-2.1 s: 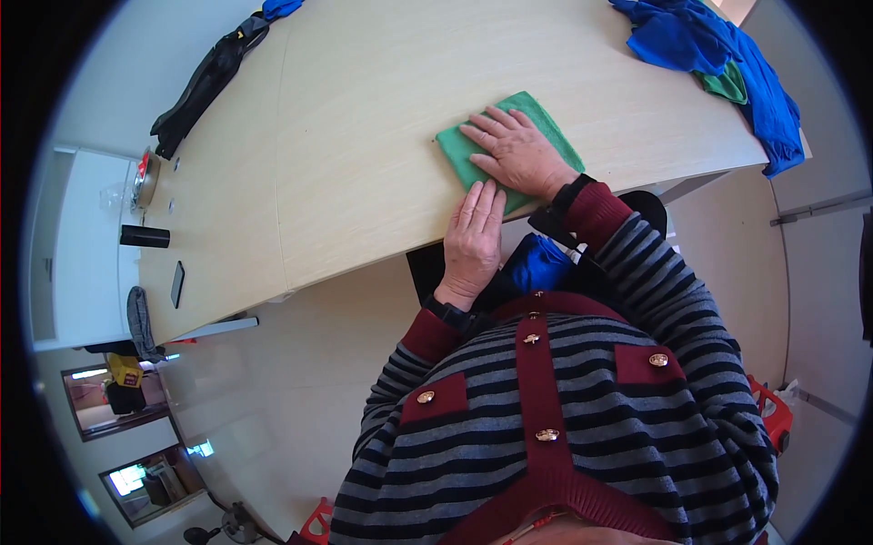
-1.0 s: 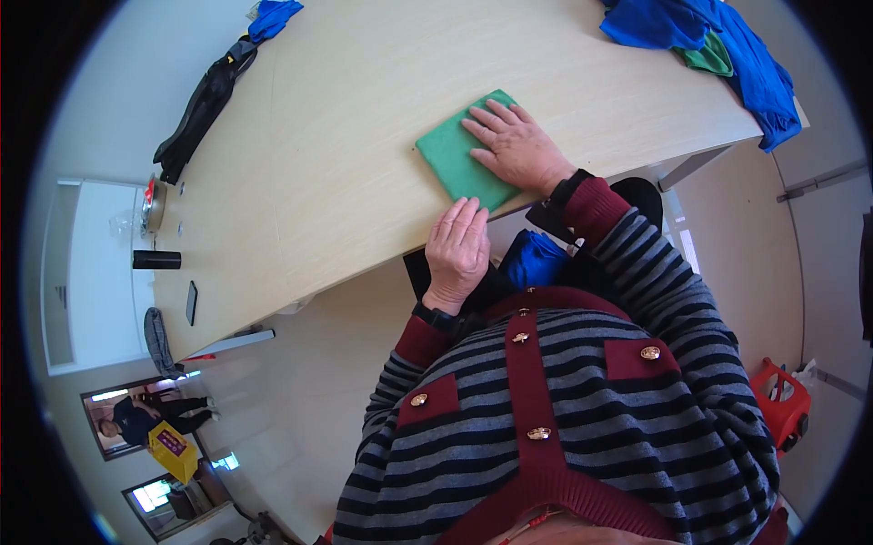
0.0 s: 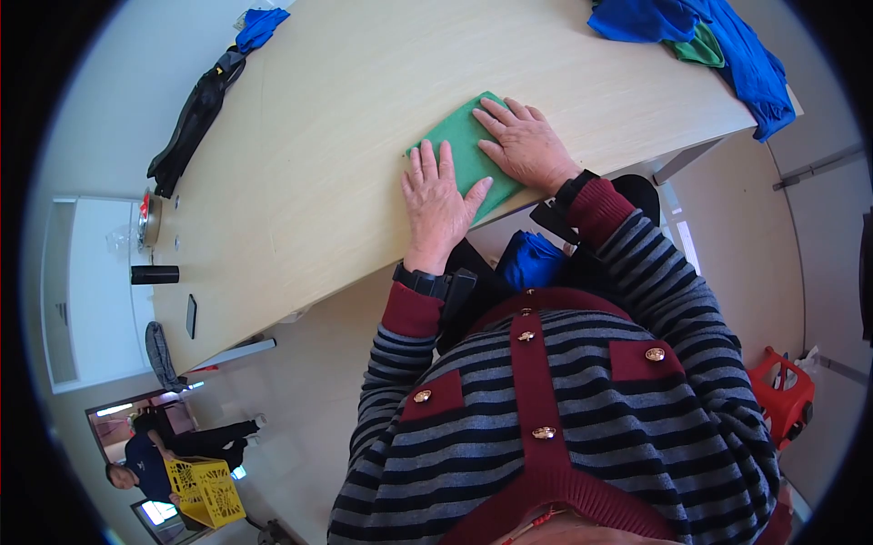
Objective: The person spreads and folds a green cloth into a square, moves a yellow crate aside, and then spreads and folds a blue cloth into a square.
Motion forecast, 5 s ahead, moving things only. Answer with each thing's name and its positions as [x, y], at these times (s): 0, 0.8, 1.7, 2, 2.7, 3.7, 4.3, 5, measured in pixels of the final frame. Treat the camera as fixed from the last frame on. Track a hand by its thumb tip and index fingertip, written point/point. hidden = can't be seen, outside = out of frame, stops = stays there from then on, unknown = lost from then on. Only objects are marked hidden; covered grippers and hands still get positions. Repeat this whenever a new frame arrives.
yellow plastic crate: [206, 492] [206, 492] [206, 492] [206, 492] [206, 492] [156, 334] [157, 316] [164, 289]
left hand: [485, 179]/[442, 145] outside outside outside outside [129, 401]/[131, 408] [134, 409]/[128, 418] [516, 359]/[483, 325]

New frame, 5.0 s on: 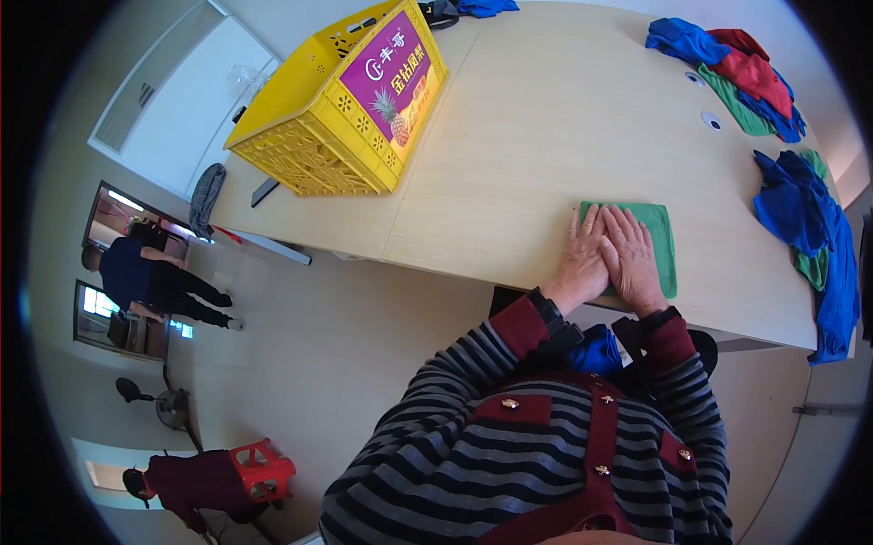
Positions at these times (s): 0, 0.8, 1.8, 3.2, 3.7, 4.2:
folded green cloth: [629, 249] [629, 249] [622, 236] [448, 137] stops
blue cloth: [806, 189] [806, 189] [806, 189] [806, 189] [818, 203] [807, 130]
left hand: [617, 251]/[613, 215] [618, 249]/[613, 214] [641, 295]/[665, 256] [531, 218]/[534, 195] unknown
right hand: [607, 241]/[614, 209] [669, 254]/[681, 230] [676, 269]/[689, 247] [804, 232]/[804, 233] [818, 213]/[821, 208] [818, 96]/[816, 97]

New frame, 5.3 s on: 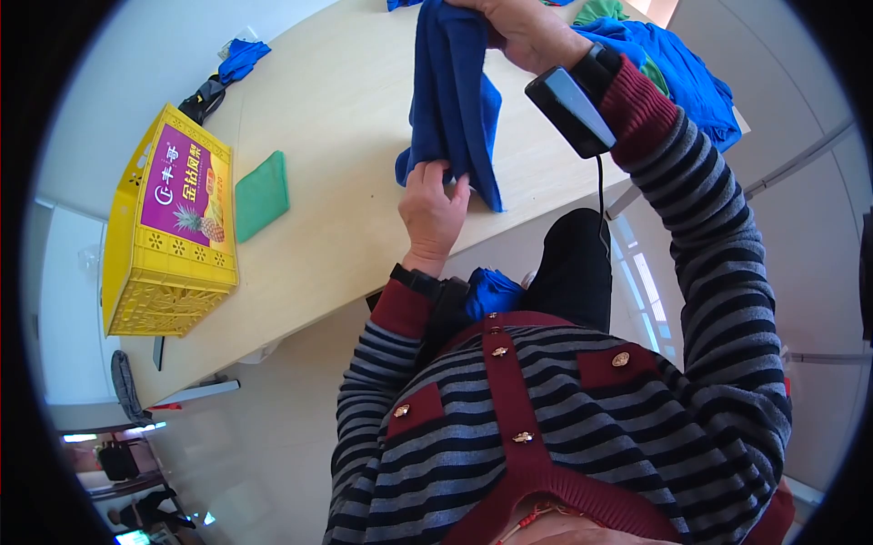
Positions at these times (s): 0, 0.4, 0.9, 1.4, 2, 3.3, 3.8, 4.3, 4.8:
blue cloth: [452, 106] [450, 104] [452, 117] [463, 117] [455, 167] [372, 138] [335, 79] [407, 165] [409, 164]
left hand: [462, 178]/[447, 166] [413, 170]/[407, 156] [465, 199]/[450, 191] [416, 187]/[401, 188] [404, 154]/[388, 156] [249, 119]/[245, 117] [245, 146]/[226, 154] [490, 221]/[484, 218] [384, 224]/[382, 214]
right hand: outside/[438, 6] outside/[457, 3] [467, 18]/[466, 23] [506, 27]/[495, 30] [523, 160]/[518, 145] outside outside [503, 180]/[477, 158] [494, 206]/[488, 201]

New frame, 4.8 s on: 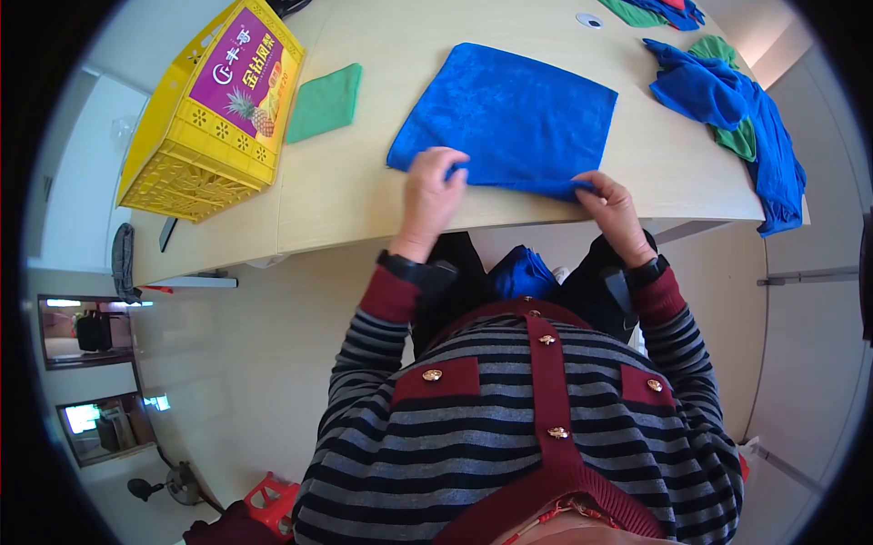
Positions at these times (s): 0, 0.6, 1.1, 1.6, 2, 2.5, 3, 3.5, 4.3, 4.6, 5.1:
blue cloth: [507, 120] [522, 121] [521, 125] [522, 129] [522, 129] [523, 125] [524, 127] [526, 122] [518, 88] [513, 117] [514, 42]
left hand: [460, 171]/[462, 160] [420, 165]/[422, 158] [409, 137]/[412, 131] [410, 174]/[412, 171] [407, 170]/[411, 165] [408, 176]/[412, 169] [408, 163]/[409, 158] [424, 186]/[418, 172] [344, 42]/[349, 31] [340, 36]/[344, 33] [350, 49]/[347, 43]
right hand: [576, 194]/[571, 186] [615, 182]/[608, 173] [618, 201]/[612, 194] [612, 208]/[603, 199] [613, 210]/[605, 203] [619, 191]/[612, 183] [620, 194]/[612, 185] [627, 175]/[617, 166] [733, 81]/[720, 70] [692, 48]/[678, 42] [669, 78]/[661, 66]

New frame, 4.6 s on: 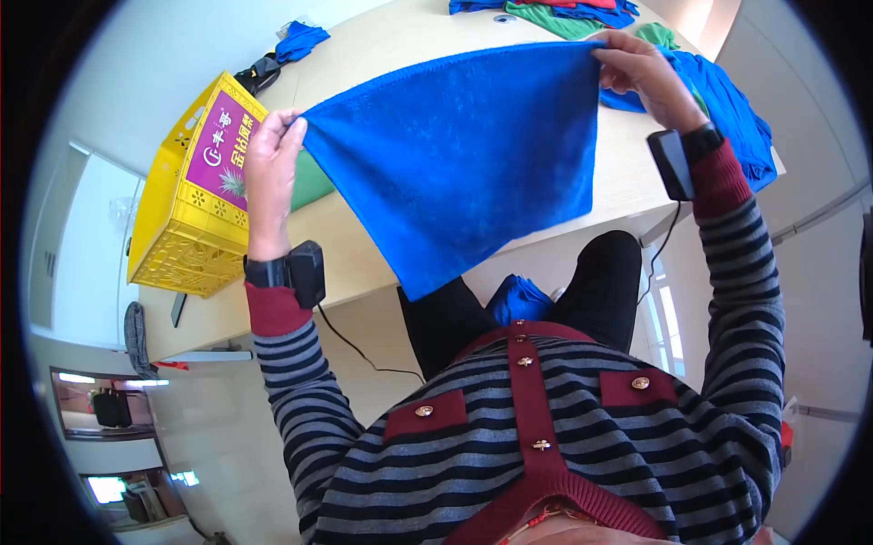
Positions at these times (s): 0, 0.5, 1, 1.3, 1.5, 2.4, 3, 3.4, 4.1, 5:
blue cloth: [471, 157] [457, 88] [474, 178] stops
left hand: [302, 121]/[306, 117] [314, 129]/[310, 124] [389, 260]/[388, 255] [393, 240]/[391, 234] [453, 208]/[449, 183] [454, 161]/[444, 137] [422, 149]/[406, 129] [435, 137]/[424, 119] [412, 133]/[388, 123] [438, 130]/[425, 113]
right hand: [598, 46]/[586, 44] [587, 82]/[578, 73] [583, 211]/[579, 205] [550, 197]/[547, 184] [471, 206]/[473, 173] [463, 163]/[465, 134] [503, 128]/[509, 106] [454, 126]/[457, 104] [503, 112]/[515, 93] [471, 118]/[477, 97]

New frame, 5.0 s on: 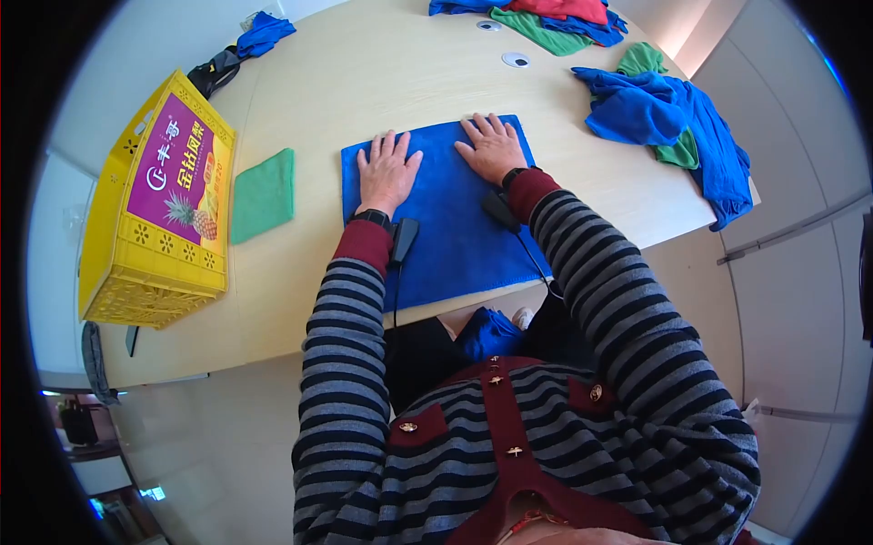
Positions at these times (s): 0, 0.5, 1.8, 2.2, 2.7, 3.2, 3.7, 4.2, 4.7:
blue cloth: [447, 208] [447, 208] [447, 208] [447, 208] [450, 223] [457, 197] [439, 190] [453, 197] [451, 222]
left hand: [418, 155]/[403, 132] [376, 189]/[356, 167] [411, 266]/[387, 237] [437, 280]/[416, 247] [411, 324]/[407, 290] [377, 272]/[370, 263] [358, 184]/[349, 180] [398, 253]/[383, 228] [495, 225]/[499, 201]
right hand: [457, 142]/[464, 118] [528, 164]/[535, 139] [533, 232]/[549, 199] [477, 277]/[485, 233] [542, 284]/[536, 245] [574, 195]/[563, 189] [501, 127]/[506, 120] [553, 187]/[552, 168] [546, 232]/[537, 206]

